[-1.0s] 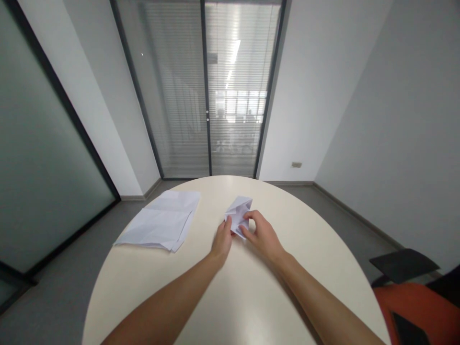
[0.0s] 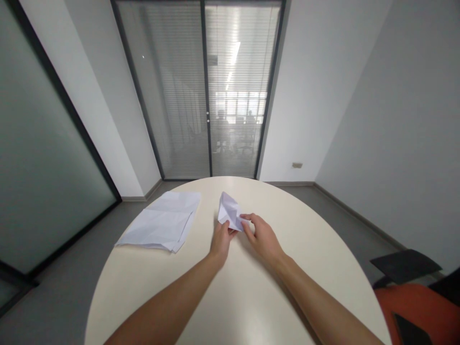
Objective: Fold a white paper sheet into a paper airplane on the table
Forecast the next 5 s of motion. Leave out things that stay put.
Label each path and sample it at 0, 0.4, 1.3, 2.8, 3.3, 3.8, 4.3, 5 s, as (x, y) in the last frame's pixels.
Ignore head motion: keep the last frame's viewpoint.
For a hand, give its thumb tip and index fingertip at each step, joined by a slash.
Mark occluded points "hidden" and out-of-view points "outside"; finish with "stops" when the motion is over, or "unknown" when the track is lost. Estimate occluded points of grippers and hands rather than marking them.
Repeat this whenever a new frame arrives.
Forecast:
creased white paper sheet: (229, 212) (240, 215) (246, 215) (244, 216) (235, 210) (238, 214) (236, 212) (236, 217)
left hand: (230, 220)/(232, 214) (234, 220)/(214, 202) (227, 216)/(232, 215) (231, 221)/(234, 213) (219, 213)/(221, 210) (219, 215)/(220, 210) (220, 210)/(221, 207) (222, 206)/(228, 205)
right hand: (244, 223)/(241, 221) (260, 212)/(260, 213) (260, 209)/(256, 214) (260, 215)/(257, 207) (264, 210)/(263, 213) (266, 210)/(264, 213) (259, 222)/(254, 212) (249, 226)/(249, 213)

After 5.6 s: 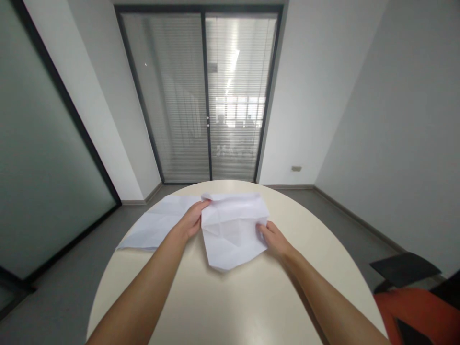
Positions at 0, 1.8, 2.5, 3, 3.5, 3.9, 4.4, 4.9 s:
creased white paper sheet: (233, 229) (248, 227) (246, 226) (188, 191) (172, 208) (159, 222) stops
left hand: (215, 202)/(219, 201) (226, 210)/(222, 212) (217, 211)/(214, 216) (163, 199)/(161, 202) unknown
right hand: (256, 227)/(248, 229) (279, 203)/(269, 207) unknown

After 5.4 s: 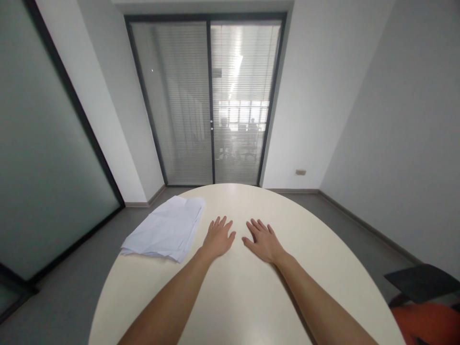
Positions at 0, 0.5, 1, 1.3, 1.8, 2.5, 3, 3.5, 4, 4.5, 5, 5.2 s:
creased white paper sheet: (165, 227) (165, 227) (165, 227) (165, 227) (164, 225) (162, 226) (199, 218) (228, 229) (245, 232) (257, 242) (251, 245) (249, 245)
left hand: (234, 233)/(232, 222) (234, 233)/(232, 222) (234, 233)/(232, 222) (219, 218)/(216, 207) (197, 221)/(194, 217) (188, 218)/(188, 219) (224, 213)/(223, 212) (256, 247)/(252, 249) (254, 253)/(247, 232) (245, 246)/(243, 230) (239, 241)/(236, 226) (238, 241)/(237, 226)

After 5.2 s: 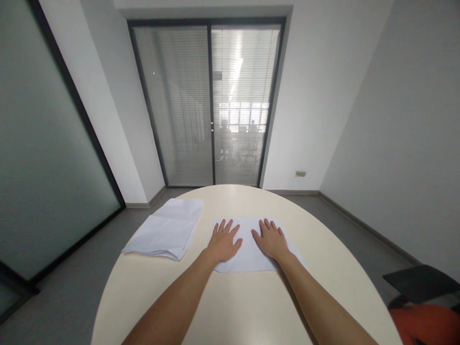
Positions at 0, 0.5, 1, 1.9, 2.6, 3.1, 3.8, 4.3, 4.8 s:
left hand: (242, 240)/(240, 226) (238, 236)/(235, 223) (235, 231)/(233, 222) (238, 235)/(233, 222) (239, 235)/(234, 222) (239, 235)/(235, 222) (238, 235)/(238, 222) (242, 238)/(238, 224) (244, 240)/(239, 225)
right hand: (254, 231)/(261, 221) (254, 230)/(262, 220) (244, 236)/(249, 223) (246, 234)/(255, 221) unknown

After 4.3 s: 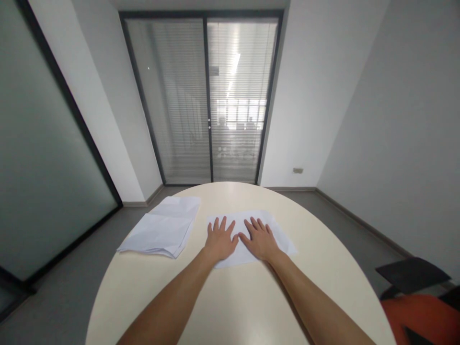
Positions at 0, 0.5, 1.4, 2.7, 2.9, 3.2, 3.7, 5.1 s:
right hand: (241, 234)/(246, 220) (251, 228)/(259, 217) (247, 233)/(251, 222) unknown

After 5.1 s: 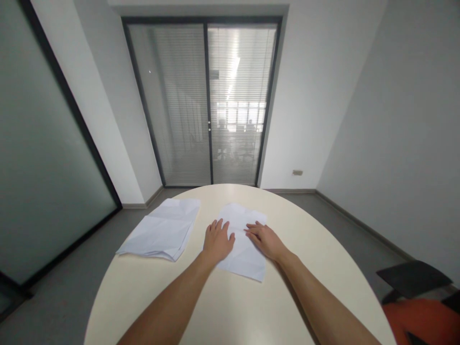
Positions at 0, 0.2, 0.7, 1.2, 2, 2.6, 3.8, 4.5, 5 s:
creased white paper sheet: (240, 239) (243, 237) (243, 234) (243, 232) (244, 221) (242, 217) (246, 239) (247, 245) (246, 243)
left hand: (232, 234)/(229, 223) (232, 232)/(231, 225) (226, 225)/(230, 223) (222, 220)/(225, 217) (217, 214)/(219, 213) (213, 212)/(217, 212) (241, 247)/(241, 231) (241, 243)/(237, 228) unknown
right hand: (247, 233)/(244, 233) (251, 229)/(247, 231) (259, 224)/(255, 221) (263, 220)/(261, 218) (267, 213)/(267, 213) (271, 214)/(263, 217) (259, 230)/(256, 217) (260, 233)/(251, 227) (262, 231)/(253, 222)

